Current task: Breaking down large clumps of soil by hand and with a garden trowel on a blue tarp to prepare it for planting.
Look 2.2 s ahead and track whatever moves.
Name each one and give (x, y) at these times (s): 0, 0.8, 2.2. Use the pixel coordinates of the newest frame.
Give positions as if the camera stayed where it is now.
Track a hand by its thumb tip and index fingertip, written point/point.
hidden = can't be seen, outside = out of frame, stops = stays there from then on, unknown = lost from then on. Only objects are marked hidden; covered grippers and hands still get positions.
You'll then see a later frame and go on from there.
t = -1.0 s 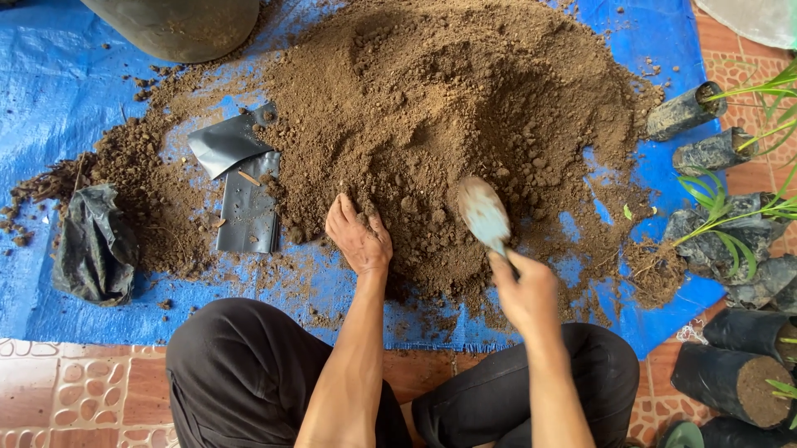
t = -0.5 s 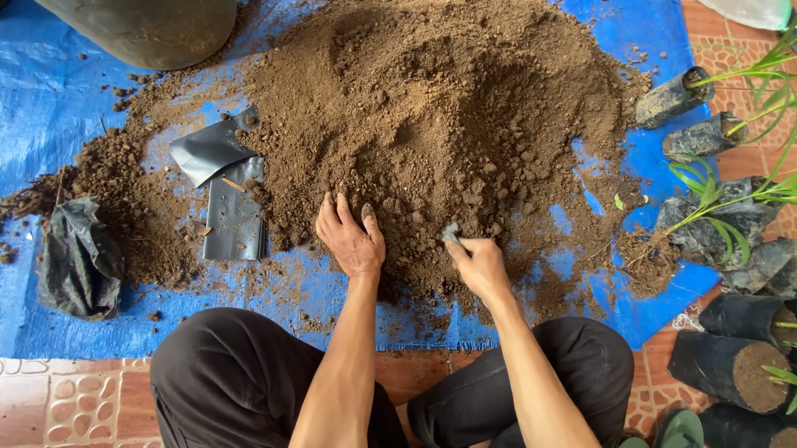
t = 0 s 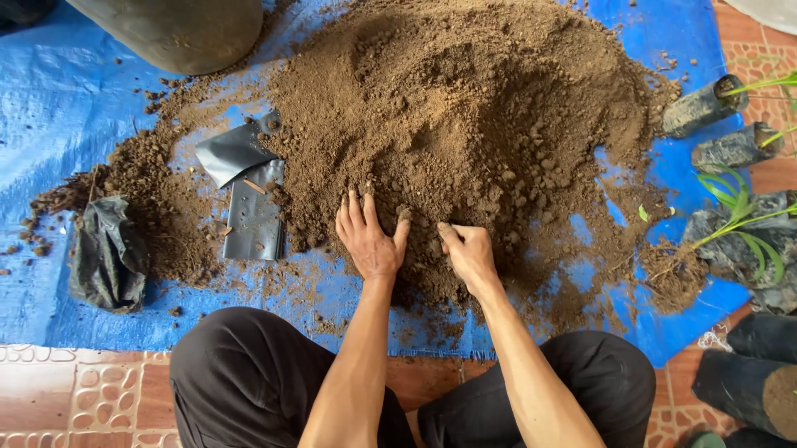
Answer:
light blue garden trowel: (454, 213) (437, 168) hidden
left hand: (407, 219)/(369, 194) (413, 177)/(389, 149) (437, 196)/(427, 166)
right hand: (445, 225)/(443, 250) (444, 216)/(458, 202) (472, 219)/(465, 231)

